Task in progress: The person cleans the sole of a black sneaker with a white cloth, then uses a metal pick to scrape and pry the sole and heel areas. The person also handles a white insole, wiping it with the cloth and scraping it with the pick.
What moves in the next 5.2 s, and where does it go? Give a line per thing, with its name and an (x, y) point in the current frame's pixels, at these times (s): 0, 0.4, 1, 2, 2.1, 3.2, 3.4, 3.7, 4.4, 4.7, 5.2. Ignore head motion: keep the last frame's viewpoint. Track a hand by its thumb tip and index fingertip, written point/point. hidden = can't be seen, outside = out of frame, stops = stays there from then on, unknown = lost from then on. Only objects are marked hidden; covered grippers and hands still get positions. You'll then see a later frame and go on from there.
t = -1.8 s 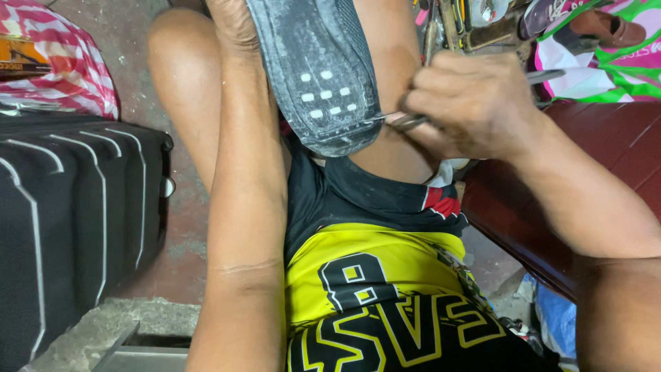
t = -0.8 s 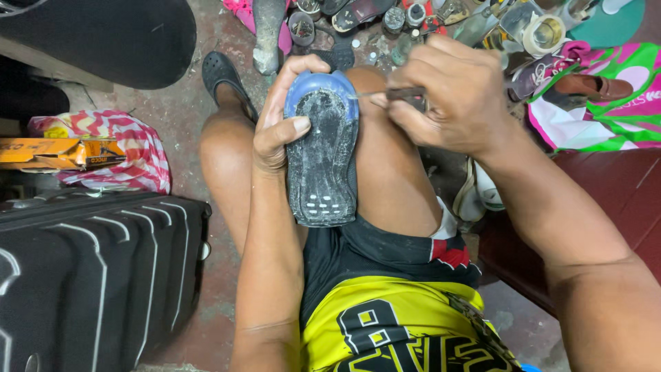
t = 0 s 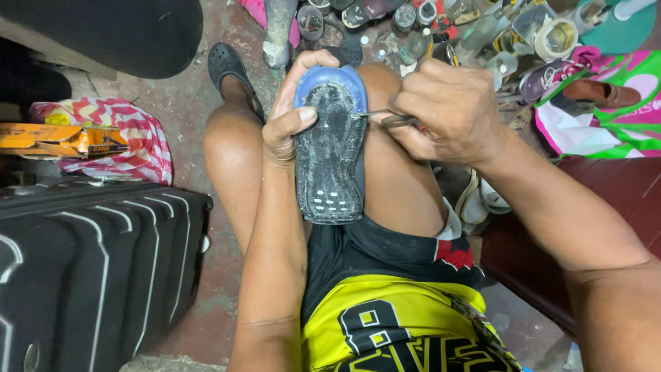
black sneaker with blue heel: (330, 145) (251, 117) (248, 171) (246, 105) (251, 103) (254, 111) (252, 110) (262, 114) (276, 112) (271, 112) (268, 113)
metal scissors and pick: (405, 120) (441, 92) (286, 193) (328, 152) (326, 156) (328, 160) (329, 165) (335, 163) (345, 154) (347, 155) (345, 168)
left hand: (303, 109)/(328, 59) (183, 103)/(179, 80) (215, 216)/(192, 173) (239, 134)/(216, 116) (240, 133)/(217, 116) (241, 135)/(219, 120) (240, 133)/(215, 114) (247, 133)/(224, 114) (263, 133)/(239, 115) (262, 133)/(239, 119) (254, 133)/(233, 121)
right hand: (383, 114)/(410, 108) (400, 83)/(415, 94) (265, 201)/(271, 197) (290, 157)/(309, 157) (289, 155)/(308, 153) (290, 162)/(308, 160) (290, 168)/(307, 163) (296, 161)/(312, 155) (309, 155)/(328, 156) (309, 157)/(329, 155) (309, 166)/(325, 163)

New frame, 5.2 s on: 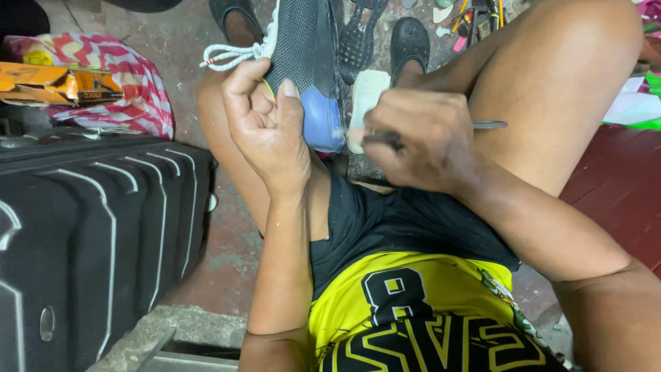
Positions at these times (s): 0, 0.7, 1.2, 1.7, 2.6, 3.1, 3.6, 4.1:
black sneaker with blue heel: (308, 60) (331, 74) (329, 71) (321, 78) (317, 99) stops
metal scissors and pick: (403, 135) (399, 106) (397, 140) (403, 127) (431, 81) (404, 111) (408, 115) (411, 111)
left hand: (289, 86)/(263, 69) (287, 95)/(274, 74) (290, 88)/(277, 72) (302, 89)/(285, 77) (300, 88)/(246, 30) (301, 79)/(263, 55) (297, 77)/(267, 58) (303, 95)/(272, 72)
right hand: (357, 131)/(379, 129) (348, 108)/(370, 110) (352, 134)/(373, 132) (362, 129)/(384, 127) (389, 79)/(394, 87) (362, 101)/(372, 100) (364, 103)/(377, 107) (369, 102)/(383, 110)

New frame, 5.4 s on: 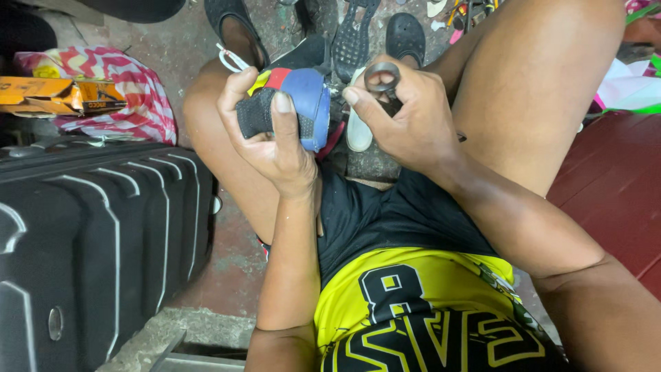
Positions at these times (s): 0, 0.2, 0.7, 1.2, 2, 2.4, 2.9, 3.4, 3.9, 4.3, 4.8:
metal scissors and pick: (390, 95) (389, 97) (379, 114) (378, 105) (379, 97) (379, 107) (378, 121) (383, 101) (376, 119) (385, 120) (384, 119)
left hand: (283, 101)/(255, 81) (286, 103)/(259, 84) (278, 102)/(254, 86) (271, 103)/(250, 87) (272, 110)/(251, 91) (274, 109)/(254, 92) (279, 101)/(259, 86) (283, 105)/(263, 90) (279, 89)/(264, 78) (281, 82)/(267, 72) (285, 78)/(269, 69)
right hand: (352, 90)/(365, 93) (349, 97)/(367, 103) (344, 114)/(360, 115) (341, 106)/(355, 114) (343, 102)/(360, 107) (341, 109)/(358, 110) (344, 115)/(356, 113) (344, 101)/(362, 102) (340, 118)/(349, 113) (349, 114)/(355, 112) (352, 118)/(356, 113)

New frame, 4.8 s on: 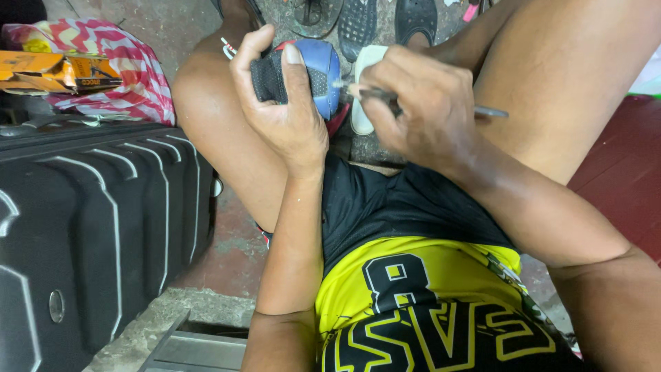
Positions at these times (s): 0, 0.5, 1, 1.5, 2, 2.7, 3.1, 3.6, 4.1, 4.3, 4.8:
black sneaker with blue heel: (310, 79) (306, 74) (317, 63) (324, 63) (341, 60) (320, 81) (321, 79) (324, 81) (325, 82) (323, 84) (329, 91)
metal scissors and pick: (398, 98) (396, 113) (414, 70) (427, 52) (444, 50) (408, 80) (403, 82) (395, 108) (397, 91) (398, 107) (398, 97)
left hand: (290, 51)/(273, 40) (281, 47)/(268, 33) (332, 62)/(291, 28) (356, 68)/(321, 30) (386, 85)/(314, 11) (295, 52)/(254, 25) (289, 48)/(255, 21) (282, 45)/(258, 22) (287, 46)/(261, 23) (284, 45)/(260, 23) (287, 42)/(270, 20)
right hand: (363, 96)/(368, 91) (363, 100)/(366, 95) (388, 43)/(387, 35) (385, 50)/(398, 17) (402, 39)/(415, 14) (369, 68)/(377, 70) (370, 77)/(369, 76) (354, 94)/(356, 87) (356, 86)/(364, 83) (349, 95)/(358, 89) (359, 100)/(359, 90)

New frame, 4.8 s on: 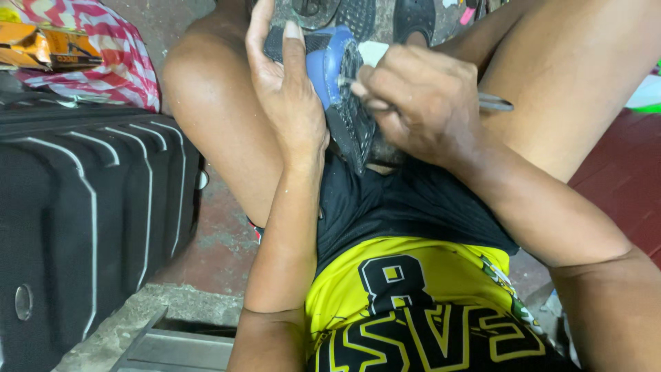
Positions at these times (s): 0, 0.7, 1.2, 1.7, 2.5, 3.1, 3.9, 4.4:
black sneaker with blue heel: (333, 85) (349, 102) (346, 109) (331, 76) (304, 31) (250, 42) (167, 7) (179, 25)
metal scissors and pick: (408, 95) (398, 71) (388, 116) (400, 73) (419, 75) (375, 52) (359, 64) (359, 104)
left hand: (292, 30)/(274, 5) (298, 33)/(294, 3) (296, 40)/(294, 10) (286, 34)/(261, 7) (228, 49)/(173, 5) (177, 145)/(143, 80) (165, 81)/(157, 27) (160, 89)/(155, 32)
right hand: (367, 95)/(368, 86) (368, 70)/(371, 67) (345, 97)/(353, 93) (362, 68)/(371, 69) (388, 47)/(401, 62) (343, 36)/(336, 29) (310, 71)/(306, 59) (293, 107)/(318, 101)

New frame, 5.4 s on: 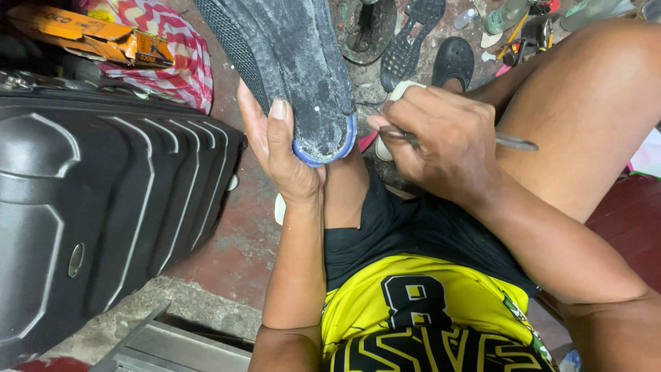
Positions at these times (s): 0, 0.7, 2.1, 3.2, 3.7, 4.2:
black sneaker with blue heel: (294, 62) (296, 65) (277, 67) (291, 43) (320, 44) (333, 47)
metal scissors and pick: (429, 135) (426, 138) (423, 135) (439, 133) (459, 108) (488, 78)
left hand: (278, 105)/(258, 61) (281, 106)/(257, 61) (257, 108)/(243, 67) (269, 77)/(257, 45) (282, 65)/(307, 37) (347, 98)/(359, 59)
right hand: (371, 125)/(397, 132) (369, 127)/(396, 134) (370, 127)/(389, 130) (391, 112)/(406, 111) (413, 95)/(418, 97) (432, 69)/(446, 65)

